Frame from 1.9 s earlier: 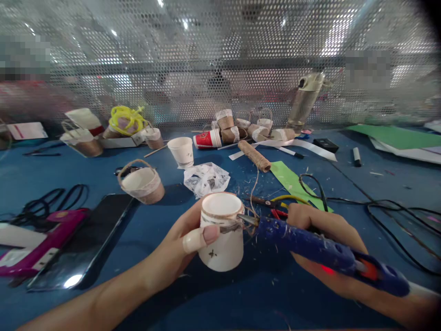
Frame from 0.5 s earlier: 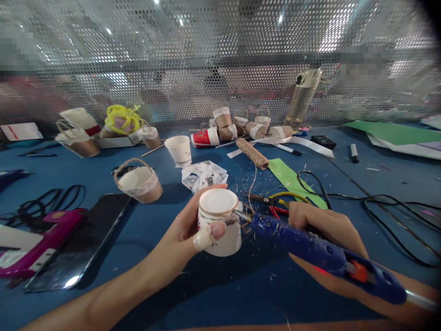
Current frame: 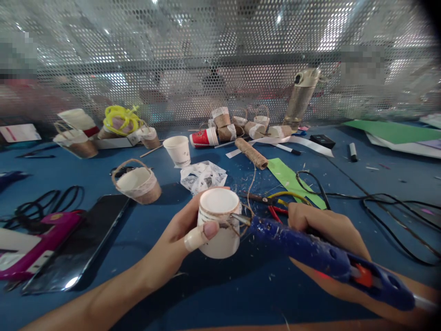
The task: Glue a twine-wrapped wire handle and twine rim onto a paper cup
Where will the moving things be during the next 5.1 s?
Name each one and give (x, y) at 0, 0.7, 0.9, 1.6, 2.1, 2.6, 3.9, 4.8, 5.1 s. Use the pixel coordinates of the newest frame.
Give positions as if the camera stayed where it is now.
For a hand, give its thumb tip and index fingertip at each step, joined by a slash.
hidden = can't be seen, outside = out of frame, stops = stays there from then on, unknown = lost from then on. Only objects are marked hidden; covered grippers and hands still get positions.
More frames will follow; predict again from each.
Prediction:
white printed paper cup with twine rim: (219, 223) (215, 225) (217, 225) (226, 224) (231, 224) (231, 227) (236, 233) (235, 237) (236, 238)
blue hot glue gun: (322, 255) (323, 247) (327, 253) (300, 230) (302, 222) (301, 213) (293, 203) stops
left hand: (218, 219)/(225, 191) (209, 216)/(222, 198) (210, 215)/(224, 198) (231, 221)/(229, 205) (243, 225)/(234, 205) (244, 229)/(236, 204) (246, 231)/(235, 210) (238, 224)/(238, 205) (241, 226)/(243, 200)
right hand: (290, 233)/(310, 246) (292, 238)/(311, 243) (292, 230)/(312, 245) (254, 256)/(267, 228) (262, 230)/(271, 217) (262, 225)/(270, 219) (256, 218)/(265, 225) (259, 214)/(266, 216) (259, 214)/(266, 218)

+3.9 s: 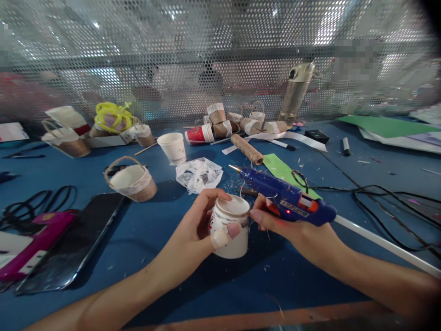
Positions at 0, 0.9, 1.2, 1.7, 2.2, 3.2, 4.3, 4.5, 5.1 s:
white printed paper cup with twine rim: (230, 227) (229, 230) (231, 231) (229, 231) (229, 235) (227, 234) (210, 222) stops
blue hot glue gun: (285, 196) (287, 195) (286, 195) (285, 195) (284, 195) (282, 197) (299, 211) (303, 220) (306, 228)
left hand: (240, 224)/(230, 204) (232, 218)/(232, 200) (235, 219)/(238, 195) (237, 226)/(236, 193) (238, 235)/(239, 194) (240, 235)/(239, 202) (220, 223)/(222, 193) stops
right hand: (250, 212)/(259, 218) (253, 207)/(260, 209) (253, 207)/(261, 212) (252, 209)/(262, 214) (252, 215)/(265, 217) (252, 216)/(264, 216) (266, 222)/(278, 221) (266, 230)/(279, 229) (276, 230)/(293, 232)

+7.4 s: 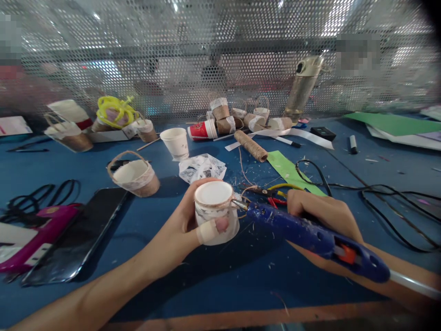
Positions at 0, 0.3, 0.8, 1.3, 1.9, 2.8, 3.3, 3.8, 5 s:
white printed paper cup with twine rim: (216, 213) (217, 213) (216, 215) (216, 215) (219, 215) (230, 217) (229, 218) (231, 221) (236, 232)
blue hot glue gun: (310, 235) (313, 238) (311, 231) (314, 232) (310, 210) (304, 222) (308, 201) (295, 193) (292, 197)
left hand: (234, 216)/(222, 185) (233, 216)/(224, 187) (223, 218)/(221, 186) (219, 217)/(226, 190) (223, 213)/(228, 190) (247, 220)/(234, 193) (244, 223)/(235, 197) (247, 231)/(233, 205) (249, 236)/(239, 212)
right hand: (284, 224)/(303, 230) (286, 223)/(303, 234) (284, 220)/(304, 229) (288, 222)/(304, 229) (285, 212)/(295, 216) (263, 224)/(273, 217) (261, 215)/(272, 214) (258, 209)/(267, 215) (255, 215)/(268, 214)

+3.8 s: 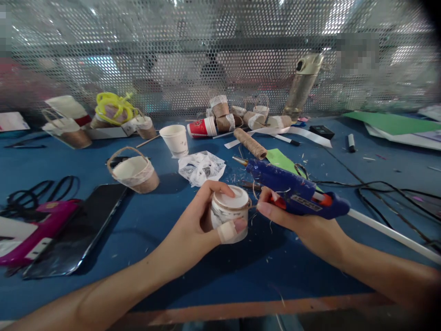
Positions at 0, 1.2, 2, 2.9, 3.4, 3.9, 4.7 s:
white printed paper cup with twine rim: (229, 215) (235, 225) (233, 225) (220, 219) (210, 211) (214, 211) (215, 210)
blue hot glue gun: (293, 188) (290, 192) (286, 189) (301, 195) (312, 211) (316, 225) (319, 235)
left hand: (246, 225)/(232, 200) (247, 230)/(238, 207) (246, 226)/(237, 196) (231, 218)/(229, 187) (211, 210)/(219, 177) (216, 213)/(224, 181) (217, 215)/(226, 187)
right hand: (256, 204)/(266, 210) (253, 210)/(266, 209) (254, 204)/(264, 206) (266, 206)/(276, 203) (276, 216)/(296, 221) (280, 224)/(303, 227) (286, 217)/(306, 228)

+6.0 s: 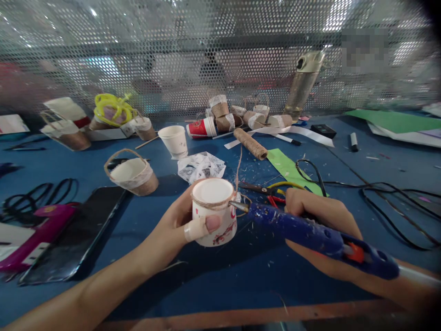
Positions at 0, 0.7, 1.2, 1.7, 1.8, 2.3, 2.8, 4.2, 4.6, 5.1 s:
white printed paper cup with twine rim: (214, 212) (213, 212) (221, 222) (218, 218) (217, 216) (219, 214) (218, 213) (224, 229) (227, 233) (230, 238)
blue hot glue gun: (315, 235) (314, 226) (297, 199) (317, 193) (336, 205) (316, 208) (319, 200) (297, 191) (294, 191) (295, 194)
spool of jute twine: (250, 143) (250, 143) (250, 143) (247, 146) (247, 147) (249, 152) stops
left hand: (218, 218)/(225, 191) (216, 215)/(226, 192) (231, 232)/(237, 200) (228, 221)/(232, 197) (224, 219)/(231, 195) (232, 218)/(229, 193) (234, 220)/(224, 192) (239, 231)/(236, 201) (240, 239)/(243, 212) (241, 243)/(246, 215)
right hand: (287, 230)/(306, 233) (281, 224)/(304, 229) (264, 209)/(273, 200) (265, 212)/(270, 205) (271, 227)/(279, 219) (265, 235)/(272, 213) (267, 219)/(277, 213) (260, 207)/(270, 210) (259, 214)/(270, 211) (258, 212)/(270, 212)

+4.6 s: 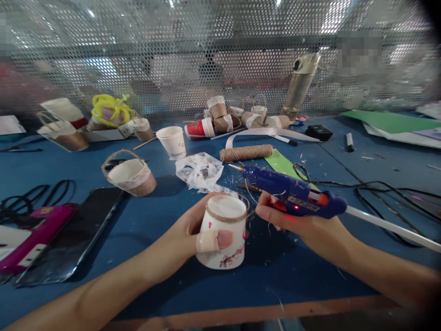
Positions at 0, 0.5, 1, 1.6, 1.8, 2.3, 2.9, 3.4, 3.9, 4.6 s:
white printed paper cup with twine rim: (223, 233) (226, 237) (228, 243) (234, 235) (232, 230) (221, 221) (220, 219) (222, 216) (216, 210) (213, 212)
blue hot glue gun: (289, 190) (290, 194) (291, 199) (294, 196) (297, 198) (296, 204) (303, 206) (301, 215) (322, 224) (319, 223)
left hand: (235, 238)/(240, 211) (237, 241)/(243, 215) (235, 247)/(243, 220) (234, 229)/(246, 203) (230, 213)/(247, 204) (228, 218)/(234, 197) (215, 198)/(237, 195) (234, 220)/(239, 194) (224, 216)/(230, 189) (219, 218)/(224, 189)
right hand: (255, 213)/(266, 211) (254, 211)/(266, 211) (255, 216)/(268, 214) (256, 213)/(272, 213) (257, 210)/(271, 211) (256, 217)/(264, 208) (258, 217)/(266, 209) (258, 225)/(266, 215) (281, 223)/(297, 225) (282, 219)/(306, 226)

